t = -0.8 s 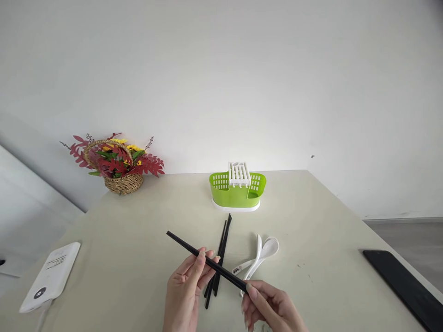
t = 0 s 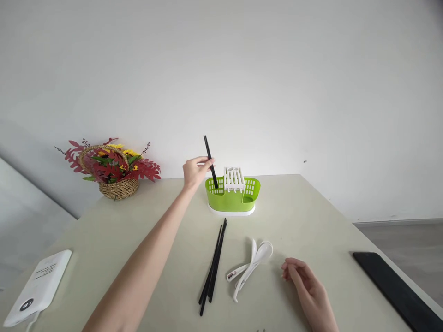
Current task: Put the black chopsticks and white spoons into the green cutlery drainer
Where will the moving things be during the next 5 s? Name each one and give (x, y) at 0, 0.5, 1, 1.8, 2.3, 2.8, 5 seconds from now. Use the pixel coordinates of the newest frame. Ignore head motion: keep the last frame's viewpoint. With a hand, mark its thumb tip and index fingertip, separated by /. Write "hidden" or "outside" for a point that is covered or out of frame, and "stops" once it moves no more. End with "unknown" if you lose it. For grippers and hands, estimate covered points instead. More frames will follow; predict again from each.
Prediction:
pair of black chopsticks: (210, 162) (222, 176) stops
pair of black chopsticks: (213, 267) (213, 267) (213, 267) (213, 267) (213, 263) (198, 258) (200, 262)
left hand: (216, 158)/(212, 160) (226, 174)/(222, 173) (222, 179)/(217, 172) (201, 192)/(200, 189) (210, 260)/(208, 270) (190, 268)/(192, 278) (192, 248)/(194, 251)
right hand: (291, 267)/(286, 265) (284, 271)/(280, 268) (284, 271)/(280, 269) (284, 271)/(281, 269) (286, 270)/(281, 270) (285, 271)/(282, 270) (254, 285)/(238, 278)

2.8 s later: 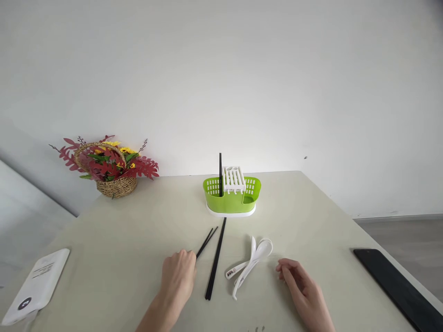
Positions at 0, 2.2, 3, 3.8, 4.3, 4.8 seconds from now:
pair of black chopsticks: (196, 256) (197, 261) (209, 172) (213, 176) stops
pair of black chopsticks: (217, 258) (217, 258) (217, 258) (217, 258) (217, 258) (200, 243)
left hand: (188, 266)/(191, 276) (188, 246)/(192, 249) (214, 165)/(212, 171) (215, 170)/(211, 170) (212, 232)/(210, 234) (201, 250)/(205, 253)
right hand: (284, 268)/(281, 267) (252, 283)/(236, 276) (282, 266)/(276, 267) stops

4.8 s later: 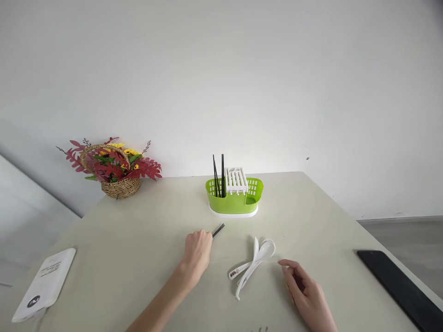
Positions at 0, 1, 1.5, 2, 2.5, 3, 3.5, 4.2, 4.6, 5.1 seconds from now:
pair of black chopsticks: (203, 243) (228, 278) (220, 275) (208, 240) (207, 170) (214, 175) (221, 175) stops
white spoon: (251, 265) (251, 265) (251, 265) (251, 265) (251, 265) (251, 265) (251, 265) (251, 265) (252, 258) (214, 222)
left hand: (204, 250)/(208, 253) (216, 253)/(220, 253) (214, 257)/(218, 263) (195, 222)/(198, 225) (207, 160)/(206, 161) (216, 170)/(214, 172) (217, 170)/(215, 166) (254, 263)/(251, 261) (257, 254)/(255, 262) (216, 222)/(219, 233)

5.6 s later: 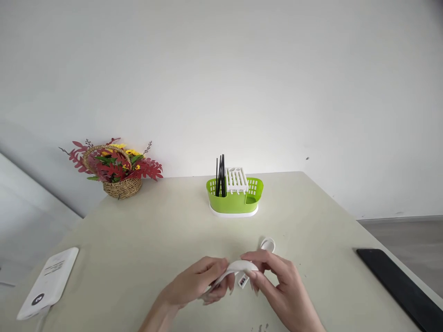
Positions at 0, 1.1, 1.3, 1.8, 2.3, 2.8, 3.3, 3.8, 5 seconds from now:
white spoon: (230, 269) (207, 173) (207, 180) (207, 186) (216, 194) (220, 193) (214, 193) (221, 194) (221, 193)
white spoon: (260, 257) (260, 257) (260, 257) (260, 257) (260, 257) (260, 257) (260, 257) (260, 257) (268, 248)
left hand: (230, 260)/(225, 295) (205, 170)/(206, 169) (208, 176)/(208, 176) (207, 183)/(209, 184) (192, 182)/(194, 181) (229, 198)/(226, 191) (214, 193)/(219, 191) (223, 195)/(226, 193) (271, 252)/(268, 250)
right hand: (247, 269)/(240, 264) (297, 265)/(291, 261) (297, 265)/(292, 265) stops

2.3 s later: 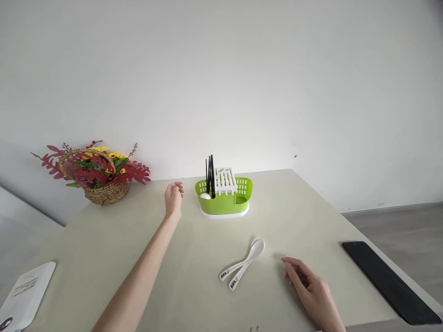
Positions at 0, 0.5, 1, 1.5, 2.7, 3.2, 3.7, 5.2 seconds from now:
white spoon: (248, 262) (248, 262) (248, 262) (248, 262) (258, 250) (222, 261) (171, 178) (201, 195)
left hand: (181, 186)/(183, 185) (218, 201)/(215, 193) (203, 196)/(209, 194) (212, 198)/(215, 196) (261, 254)/(259, 251) (229, 238)/(223, 246) (169, 172)/(155, 163) unknown

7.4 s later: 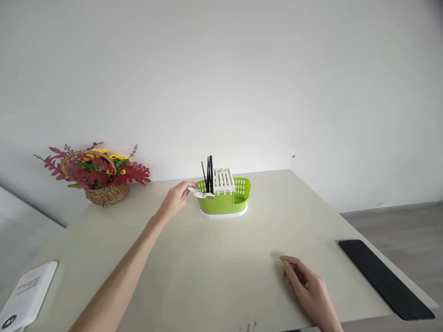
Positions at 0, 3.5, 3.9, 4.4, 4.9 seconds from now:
green cutlery drainer: (223, 196) (223, 196) (223, 198) (251, 189) (276, 184)
left hand: (191, 190)/(197, 188) (185, 255)/(189, 253) stops

